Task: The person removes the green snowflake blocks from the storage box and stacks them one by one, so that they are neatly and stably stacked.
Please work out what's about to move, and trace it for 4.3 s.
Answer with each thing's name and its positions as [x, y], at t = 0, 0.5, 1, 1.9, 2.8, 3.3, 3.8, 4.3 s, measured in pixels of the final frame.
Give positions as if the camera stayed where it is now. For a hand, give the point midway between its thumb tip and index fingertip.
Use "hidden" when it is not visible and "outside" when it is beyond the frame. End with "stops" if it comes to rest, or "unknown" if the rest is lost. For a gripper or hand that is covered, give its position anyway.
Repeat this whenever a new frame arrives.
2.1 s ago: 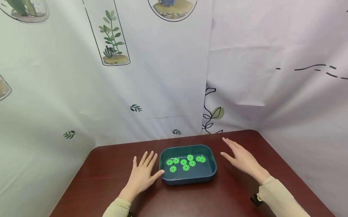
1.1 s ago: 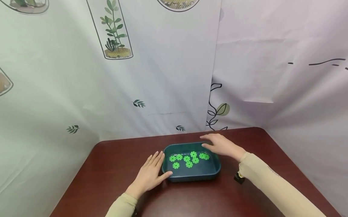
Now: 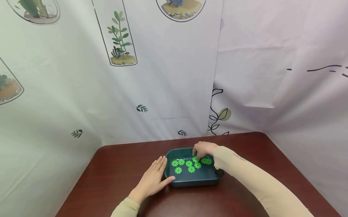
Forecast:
green snowflake block: [195, 159] [195, 162] [197, 165] [194, 163] [227, 133] [236, 142] [236, 154] [236, 155]
right hand: [193, 161] [193, 164] [196, 168] [191, 163] [226, 132] [237, 141] [238, 153] [239, 154]

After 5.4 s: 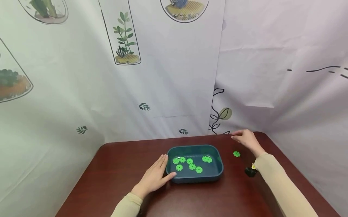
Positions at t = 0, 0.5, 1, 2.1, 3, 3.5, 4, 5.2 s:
green snowflake block: [199, 170] [199, 170] [199, 170] [198, 170] [196, 170] [196, 170] [195, 172] [211, 145]
right hand: [231, 138] [205, 137] [194, 154] [196, 173] [195, 173] [193, 173] [192, 175] [210, 144]

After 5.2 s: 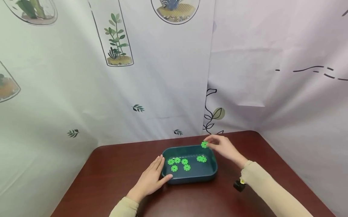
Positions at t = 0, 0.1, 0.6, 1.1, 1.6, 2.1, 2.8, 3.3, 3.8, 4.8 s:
green snowflake block: [204, 145] [210, 141] [231, 136] [232, 145] [230, 150] [231, 151] [230, 151] [231, 151] [231, 151] hidden
right hand: [204, 144] [209, 141] [232, 136] [233, 144] [231, 148] [232, 150] [231, 150] [232, 148] [224, 132] [193, 142]

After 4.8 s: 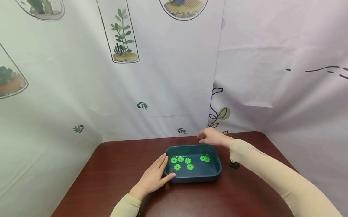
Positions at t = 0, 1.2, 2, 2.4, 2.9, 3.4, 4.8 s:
green snowflake block: [203, 159] [203, 158] [203, 162] [202, 163] [202, 163] [202, 162] [215, 136]
right hand: [197, 142] [201, 164] [202, 166] [201, 166] [200, 167] [200, 166] [213, 138]

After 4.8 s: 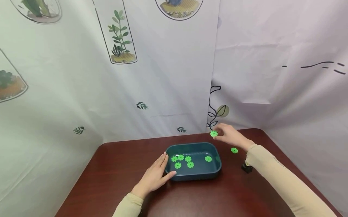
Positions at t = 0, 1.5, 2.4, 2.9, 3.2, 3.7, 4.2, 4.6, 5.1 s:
green snowflake block: [214, 134] [235, 148] stops
right hand: [212, 136] [234, 150] [233, 151] [234, 151] [233, 146] [224, 138] [212, 137] [205, 140] [202, 149]

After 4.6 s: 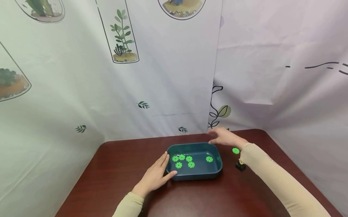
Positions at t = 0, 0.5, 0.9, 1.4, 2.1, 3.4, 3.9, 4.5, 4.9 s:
green snowflake block: [209, 159] [209, 159] [209, 159] [209, 159] [208, 159] [204, 165] [201, 163] [198, 151] [207, 142]
right hand: [206, 140] [203, 149] [203, 150] [203, 159] [205, 161] [201, 168] [198, 164] [197, 151] [207, 141]

